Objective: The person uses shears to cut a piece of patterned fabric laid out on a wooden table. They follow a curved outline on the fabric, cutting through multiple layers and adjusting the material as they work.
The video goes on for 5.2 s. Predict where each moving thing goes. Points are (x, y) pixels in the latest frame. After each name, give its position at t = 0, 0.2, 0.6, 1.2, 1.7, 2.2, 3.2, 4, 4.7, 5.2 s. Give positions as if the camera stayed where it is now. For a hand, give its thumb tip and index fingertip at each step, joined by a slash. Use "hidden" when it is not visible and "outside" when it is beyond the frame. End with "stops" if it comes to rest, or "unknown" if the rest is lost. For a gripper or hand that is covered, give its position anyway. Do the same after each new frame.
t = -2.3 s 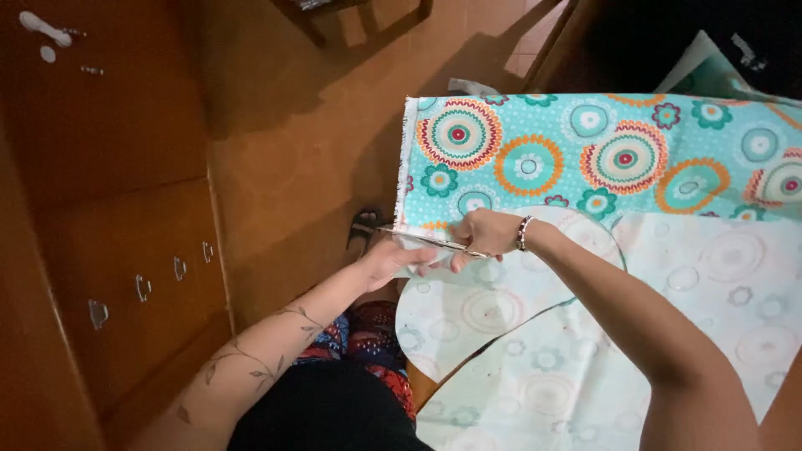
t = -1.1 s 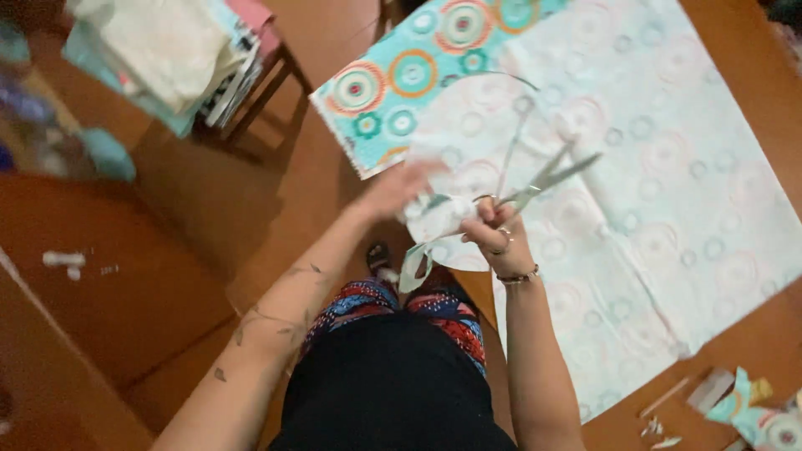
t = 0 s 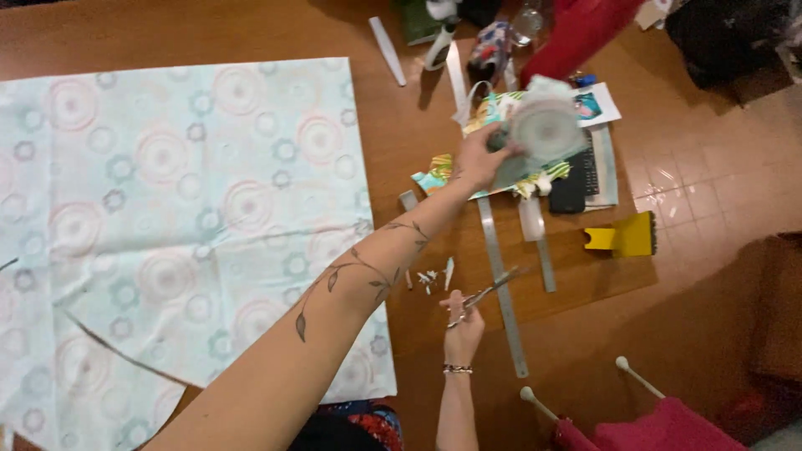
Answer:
metal shears: (477, 297) (462, 290) (356, 287) (39, 390) (22, 413) (2, 435) (27, 422) (28, 418) (11, 425) (27, 414)
small fabric scrap: (541, 135) (483, 183) (483, 183) hidden hidden hidden hidden hidden hidden hidden
large turquoise patterned fabric: (175, 238) (175, 238) (175, 238) (175, 238) (162, 235) (141, 257) (92, 290) (93, 291) (84, 294) (73, 298)
left hand: (520, 151)/(506, 132) (479, 175)/(453, 155) (267, 308)/(273, 301) (15, 445)/outside outside outside outside outside outside outside
right hand: (456, 293)/(444, 306) (437, 290)/(427, 304) (334, 302)/(347, 324) (15, 433)/(59, 429) outside/(53, 440) outside outside outside outside (13, 444)/outside

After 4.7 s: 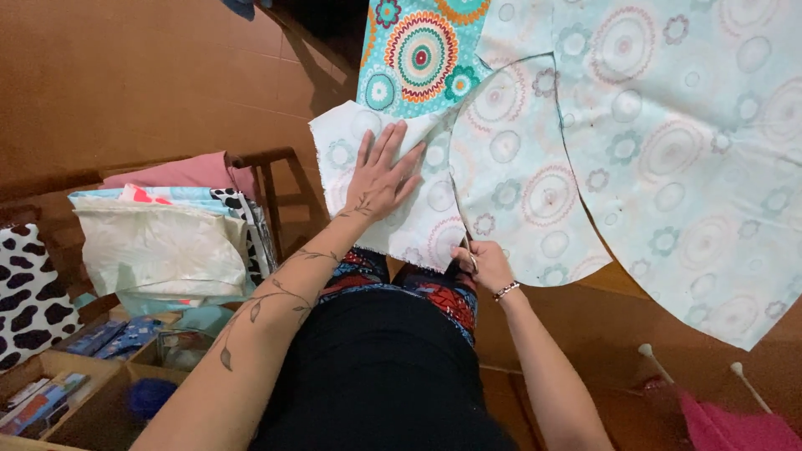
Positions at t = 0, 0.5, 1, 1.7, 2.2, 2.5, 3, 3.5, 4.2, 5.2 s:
metal shears: (464, 227) (465, 221) (460, 218) (459, 214) (450, 210) (448, 210) (448, 200) stops
left hand: (422, 175)/(427, 144) (423, 177)/(427, 145) (423, 178)/(426, 145) (423, 178)/(425, 145) (423, 177)/(425, 145) (421, 176)/(425, 146) (495, 110)/(518, 80) (463, 125)/(532, 99) stops
right hand: (449, 250)/(465, 265) (456, 242)/(463, 256) (446, 235)/(455, 251) (445, 226)/(450, 243) (432, 217)/(443, 243) (429, 216)/(439, 240) (435, 216)/(453, 238) (428, 210)/(450, 235) (432, 220)/(456, 235) (428, 211)/(451, 237)

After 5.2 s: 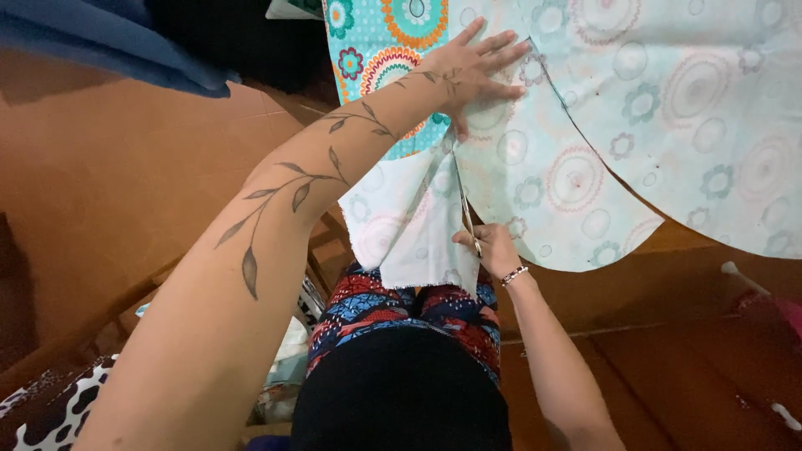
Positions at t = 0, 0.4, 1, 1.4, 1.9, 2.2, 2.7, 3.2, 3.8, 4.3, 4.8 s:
metal shears: (469, 219) (471, 214) (466, 216) (464, 205) (460, 204) (456, 204) (458, 199) (453, 197) (451, 182) (446, 182) (446, 171)
large turquoise patterned fabric: (583, 110) (583, 110) (583, 110) (583, 110) (583, 110) (583, 110) (583, 110) (583, 110) (590, 94) stops
left hand: (463, 145)/(524, 91) (467, 146)/(523, 94) (467, 144)/(523, 93) (467, 140)/(524, 93) (472, 141)/(524, 92) (472, 141)/(524, 92) (473, 139)/(525, 91) (481, 98)/(527, 61) (469, 82)/(490, 35) stops
right hand: (453, 233)/(484, 253) (458, 230)/(484, 243) (452, 232)/(467, 253) (450, 223)/(480, 237) (443, 223)/(477, 239) (439, 224)/(469, 241) (440, 211)/(464, 236) (433, 215)/(458, 237) (429, 196)/(453, 226) (424, 197)/(447, 228) (427, 183)/(445, 217)

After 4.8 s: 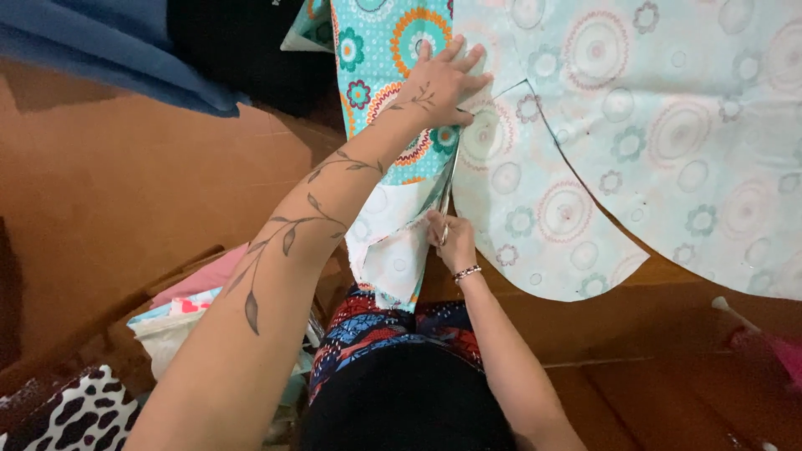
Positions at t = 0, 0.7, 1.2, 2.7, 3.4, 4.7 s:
metal shears: (447, 198) (450, 201) (443, 203) (564, 147) (557, 142) (550, 123)
large turquoise patterned fabric: (579, 135) (579, 139) (578, 140) (643, 85) (632, 67) (611, 74)
left hand: (471, 122)/(490, 76) (470, 119)/(489, 76) (469, 121)/(489, 77) (470, 64)/(440, 49) (487, 44)/(468, 44) (518, 74)/(515, 76)
right hand: (429, 209)/(445, 243) (433, 210)/(446, 241) (423, 211)/(433, 242) (555, 172)/(565, 186) (555, 169)/(566, 186) (542, 148)/(554, 168)

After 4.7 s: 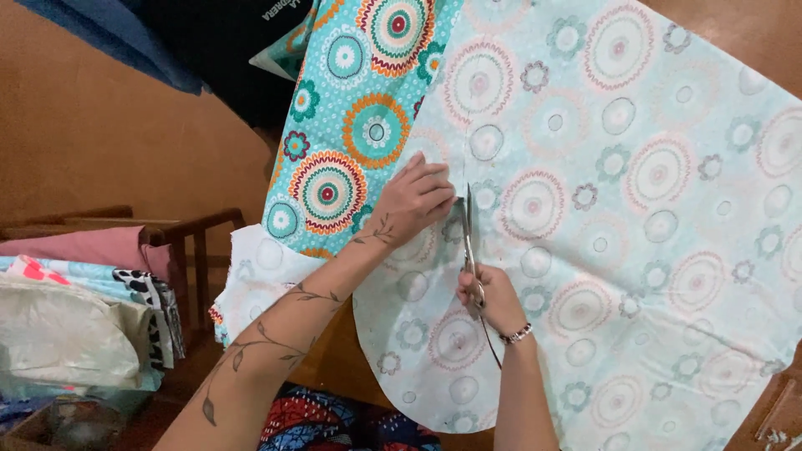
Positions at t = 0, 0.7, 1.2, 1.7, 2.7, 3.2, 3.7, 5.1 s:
metal shears: (470, 253) (468, 237) (464, 242) (467, 222) (467, 204) (469, 189) (468, 180) (475, 139)
left hand: (456, 196)/(452, 196) (444, 194)/(442, 200) (446, 195)/(440, 201) (448, 195)/(440, 202) (446, 196)/(442, 200) (445, 196)/(441, 201) (446, 198)/(442, 196) (441, 199)/(437, 202)
right hand: (452, 274)/(459, 295) (455, 259)/(458, 276) (442, 264)/(451, 285) (450, 241)/(453, 273) (451, 223)/(457, 253) (451, 209)/(454, 239) (444, 202)/(457, 236) (453, 150)/(467, 196)

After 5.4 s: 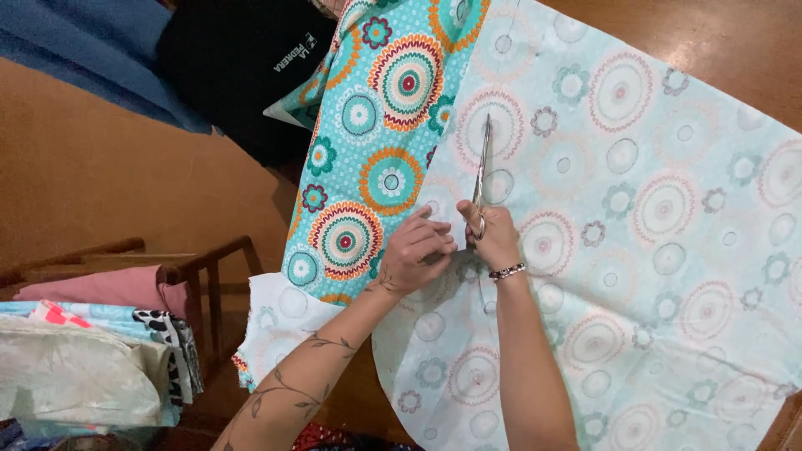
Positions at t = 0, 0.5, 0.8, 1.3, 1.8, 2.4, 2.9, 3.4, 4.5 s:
metal shears: (480, 182) (484, 159) (482, 158) (485, 145) (488, 142) (487, 133) (491, 111) (490, 114) (494, 323)
large turquoise patterned fabric: (551, 259) (552, 261) (551, 262) (558, 251) (567, 237) (568, 240) (567, 240) (572, 245) (553, 269)
left hand: (454, 246)/(450, 248) (454, 247)/(450, 250) (454, 248)/(451, 250) (457, 252)/(456, 251) (459, 253)/(452, 258) (457, 254)/(450, 258) (457, 253)/(451, 256) (456, 250)/(450, 254) (453, 246)/(445, 224)
right hand: (456, 200)/(468, 234) (468, 172)/(477, 212) (460, 175)/(470, 216) (468, 158)/(469, 199) (467, 154)/(473, 199) (466, 149)/(480, 192) (473, 140)/(476, 168) (466, 122)/(469, 167) (484, 342)/(495, 372)

